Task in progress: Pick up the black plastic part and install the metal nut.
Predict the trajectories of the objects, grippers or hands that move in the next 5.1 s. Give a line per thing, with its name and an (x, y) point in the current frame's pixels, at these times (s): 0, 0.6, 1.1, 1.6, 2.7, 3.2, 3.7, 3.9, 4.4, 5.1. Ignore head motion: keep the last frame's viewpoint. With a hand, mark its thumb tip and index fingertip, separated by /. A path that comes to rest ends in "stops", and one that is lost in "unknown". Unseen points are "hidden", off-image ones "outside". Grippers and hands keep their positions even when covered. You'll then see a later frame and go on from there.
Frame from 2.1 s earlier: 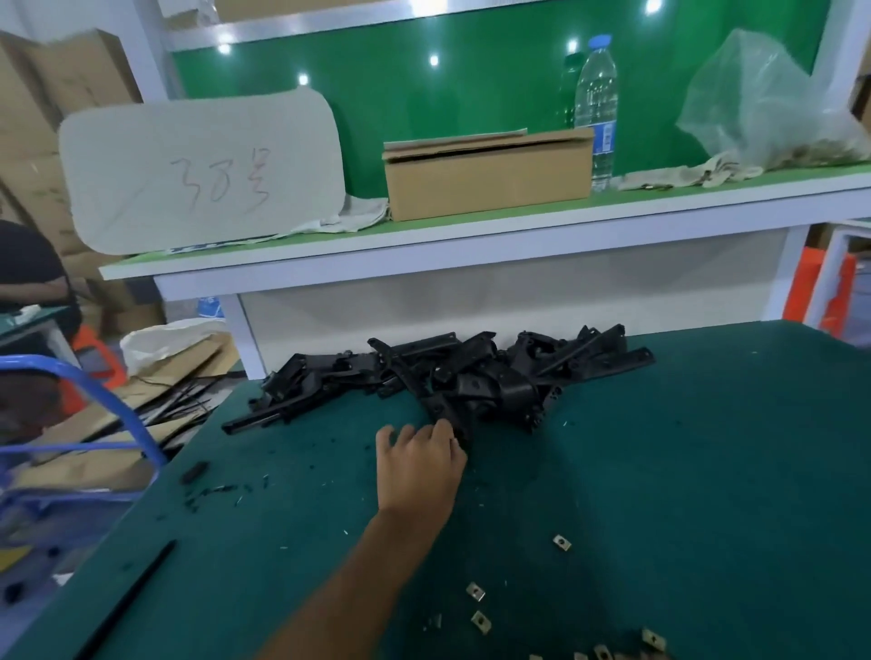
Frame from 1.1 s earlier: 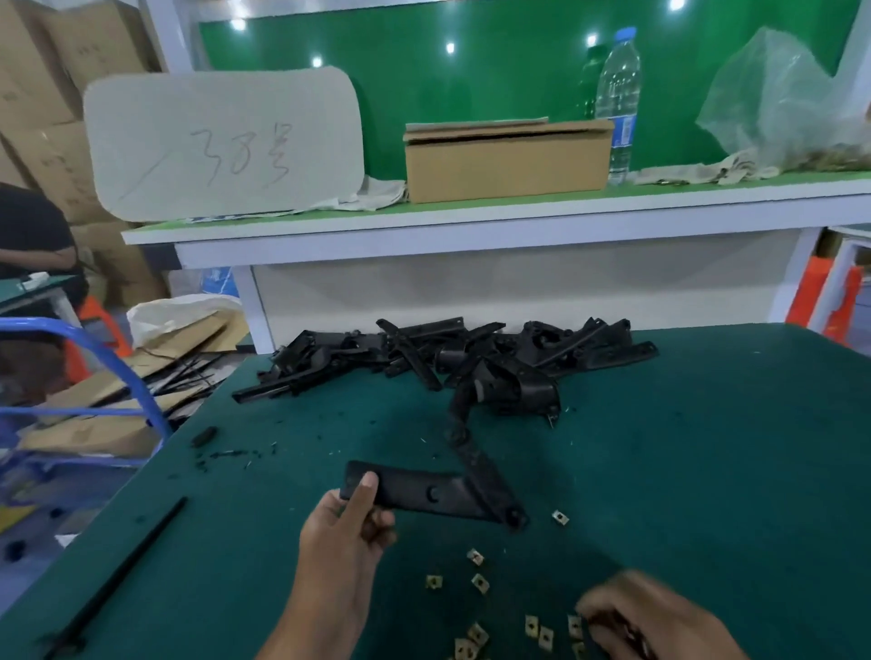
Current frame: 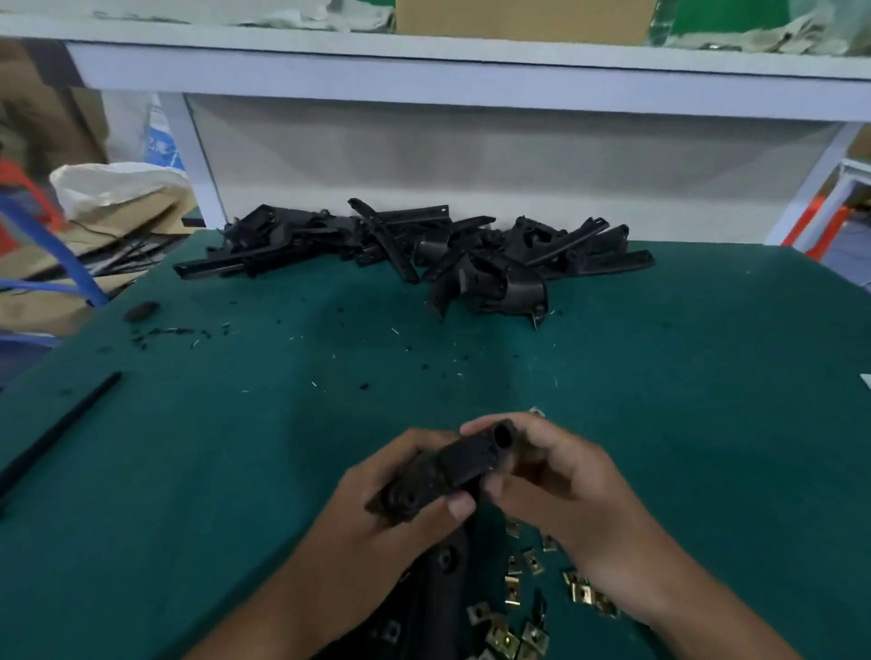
black plastic bracket: (442, 531) (466, 566) (468, 619) (460, 630) (427, 565) (431, 574) (430, 559) (393, 482) (421, 540) (446, 563)
brass clip nut: hidden (504, 438) (488, 493) (485, 508) (456, 457) (458, 466) (448, 464) (364, 402) (407, 448) (437, 477)
brass clip nut: hidden hidden hidden hidden hidden hidden hidden (492, 485) (500, 481) (528, 440)
left hand: (471, 490)/(475, 454) (464, 513)/(480, 551) (501, 537)/(477, 576) (508, 551)/(491, 581) (462, 497)/(450, 439) (463, 495)/(455, 446) (454, 481)/(446, 454) (369, 411)/(377, 407) (451, 474)/(450, 436) (484, 524)/(479, 471)
right hand: (484, 481)/(464, 433) (519, 436)/(502, 417) (497, 487)/(489, 481) (490, 501)/(484, 501) (483, 493)/(467, 447) (472, 500)/(460, 447) (488, 473)/(470, 441) (494, 491)/(491, 476) (504, 482)/(488, 465) (530, 444)/(533, 429)

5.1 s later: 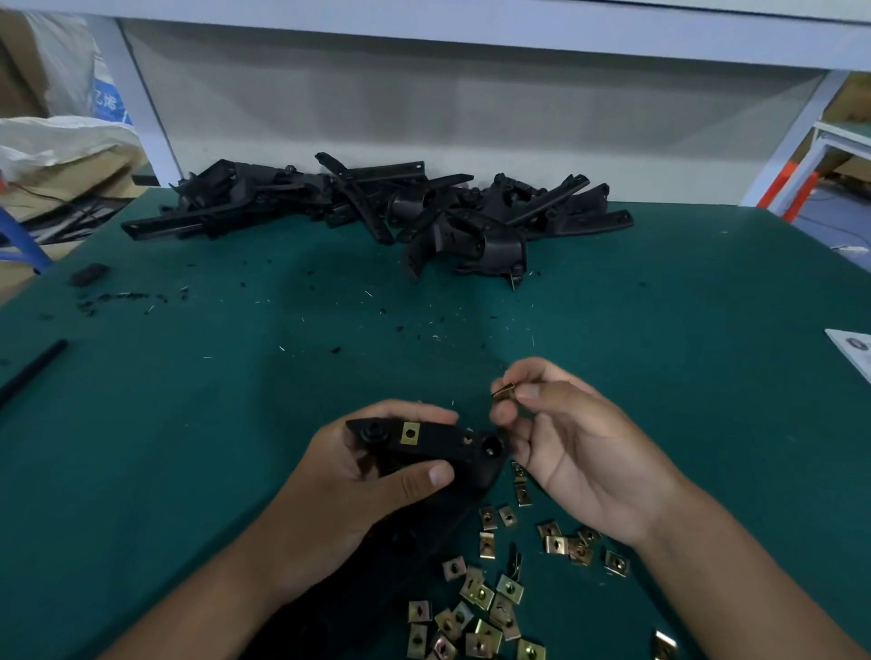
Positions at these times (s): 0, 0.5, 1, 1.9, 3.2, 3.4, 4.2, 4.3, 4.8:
black plastic bracket: (419, 517) (410, 521) (398, 536) (398, 536) (389, 511) stops
brass clip nut: (410, 433) (406, 432) (413, 451) (415, 444) (380, 419) stops
brass clip nut: (505, 392) (481, 408) (468, 432) (471, 435) (441, 400) (442, 402) (443, 411) (446, 415) (447, 422)
left hand: (459, 477)/(454, 425) (449, 473)/(454, 425) (452, 497)/(450, 444) (456, 489)/(456, 444) (429, 448)/(430, 365) (429, 450)/(440, 373) (430, 446)/(436, 403) stops
right hand: (507, 396)/(510, 381) (493, 415)/(488, 366) (477, 430)/(472, 384) (472, 437)/(481, 404) (446, 447)/(459, 372) (451, 449)/(467, 360) (444, 437)/(445, 387) (447, 437)/(448, 395) (447, 440)/(449, 402)

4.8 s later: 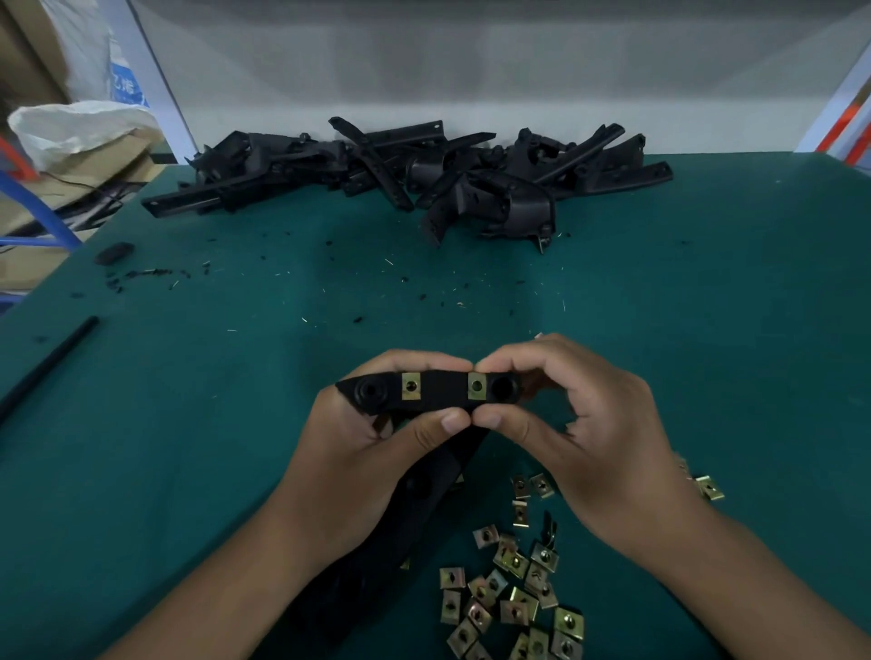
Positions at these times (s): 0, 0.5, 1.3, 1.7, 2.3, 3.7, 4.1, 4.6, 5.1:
black plastic bracket: (419, 483) (523, 515) hidden hidden hidden hidden hidden hidden hidden
black plastic bracket: (508, 208) (508, 208) (508, 208) (508, 208) (503, 213) (478, 313) (432, 411) (443, 457) (445, 491)
black plastic bracket: hidden hidden hidden hidden hidden (466, 253) (493, 313) stops
brass clip nut: (411, 386) (512, 391) hidden hidden hidden hidden hidden hidden hidden
brass clip nut: (476, 386) (611, 391) hidden hidden hidden hidden hidden hidden hidden
left hand: (461, 408)/(466, 369) (616, 465)/(603, 374) unknown
right hand: (477, 405)/(478, 366) (609, 410)/(597, 349) unknown

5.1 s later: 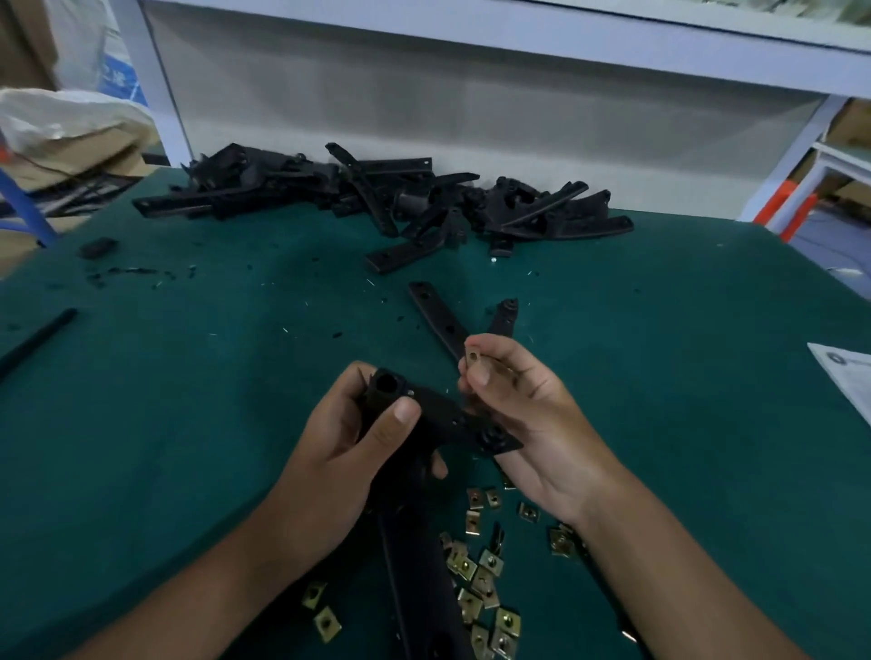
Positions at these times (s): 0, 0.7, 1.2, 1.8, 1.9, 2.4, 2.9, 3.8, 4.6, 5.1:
black plastic bracket: (406, 497) (407, 496) (421, 511) (423, 519) (423, 520) (410, 485) (427, 468) (412, 449) (382, 453) (385, 485)
brass clip nut: (472, 357) (514, 340) (454, 389) (447, 399) (445, 403) (416, 378) (420, 372) (388, 359) (403, 376) (406, 406)
brass clip nut: hidden hidden hidden hidden hidden hidden hidden (508, 365) (470, 368) (483, 387)
left hand: (412, 395)/(409, 405) (418, 399)/(422, 410) (444, 433)/(441, 430) (443, 440)/(434, 439) (445, 441)/(433, 440) (417, 404)/(418, 364) (417, 399)/(422, 353) (391, 367)/(402, 356) (407, 380)/(426, 379) (442, 481)/(422, 404)
right hand: (468, 371)/(463, 343) (519, 348)/(504, 333) (457, 385)/(450, 375) (450, 394)/(443, 384) (450, 396)/(439, 388) (428, 427)/(414, 365) (434, 411)/(430, 357) (536, 336)/(509, 345) (481, 371)/(471, 363) (481, 385)/(477, 373)

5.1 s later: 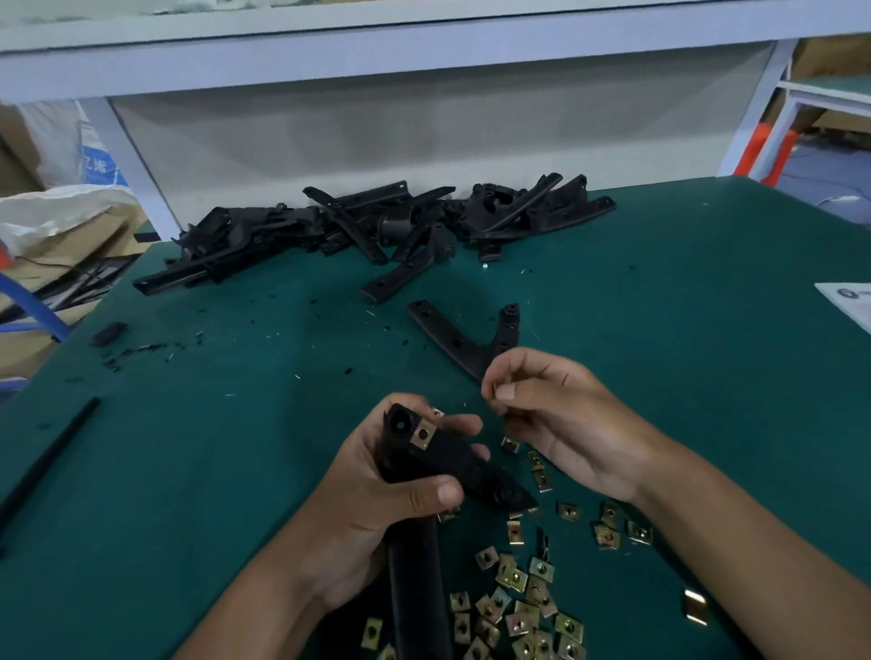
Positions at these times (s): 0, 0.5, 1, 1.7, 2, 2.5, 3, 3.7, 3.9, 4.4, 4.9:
black plastic bracket: (412, 524) (412, 516) (412, 509) (414, 510) (415, 512) (412, 513) (413, 513) (405, 496) (405, 495) (408, 496) (415, 493)
brass clip nut: (423, 434) (411, 417) (408, 412) (409, 413) (413, 414) (410, 413) (413, 414) (383, 400) stops
brass clip nut: (495, 399) (472, 411) (463, 430) (468, 415) (472, 418) (468, 416) (470, 420) (436, 395) (436, 395) (438, 407) (444, 408)
left hand: (471, 502)/(439, 429) (465, 474)/(430, 432) (461, 460)/(427, 426) (465, 461)/(430, 432) (464, 465)/(432, 430) (460, 462)/(429, 428) (465, 460)/(436, 423) (433, 431)/(427, 393) (438, 430)/(427, 390) (444, 424)/(420, 391) (438, 431)/(417, 396)
right hand: (494, 397)/(487, 386) (472, 411)/(455, 400) (472, 417)/(450, 413) (476, 405)/(457, 400) (475, 409)/(457, 409) (479, 404)/(458, 402) (473, 415)/(463, 406) (447, 439)/(441, 387) (445, 436)/(442, 384) (444, 427)/(446, 394) (449, 427)/(448, 403)

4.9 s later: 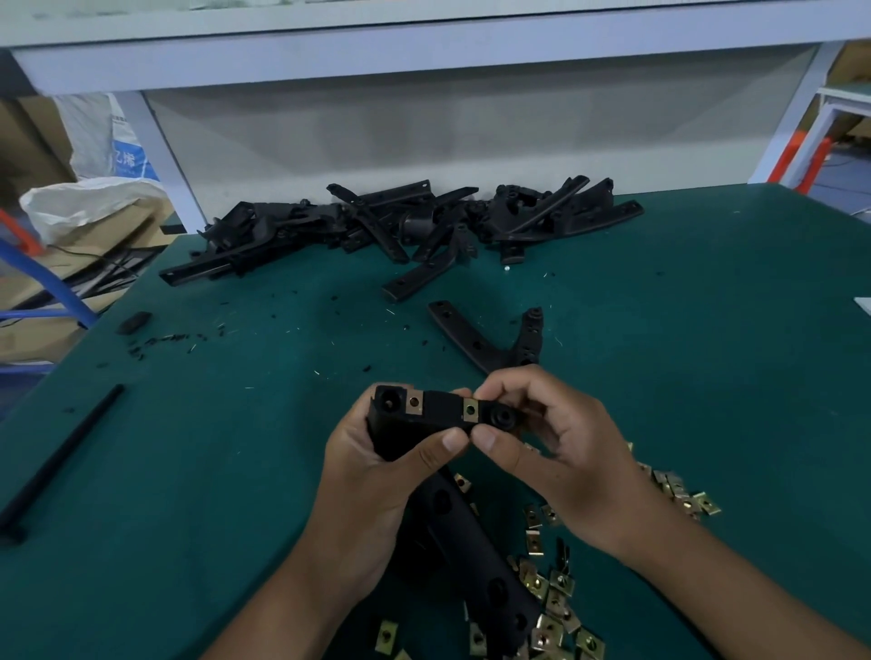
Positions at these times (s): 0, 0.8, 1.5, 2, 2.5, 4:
black plastic bracket: (440, 495) (482, 498) (690, 544) hidden hidden hidden
black plastic bracket: (487, 354) (487, 354) (487, 354) (487, 354) (487, 354) (426, 410)
brass clip nut: (414, 401) (422, 414) (603, 422) hidden hidden hidden
brass clip nut: (471, 410) (479, 406) (707, 423) hidden hidden hidden
left hand: (465, 433)/(443, 396) (465, 436)/(443, 403) (677, 501)/(582, 408) unknown
right hand: (475, 429)/(474, 405) (487, 416)/(482, 396) (723, 443)/(708, 397) unknown

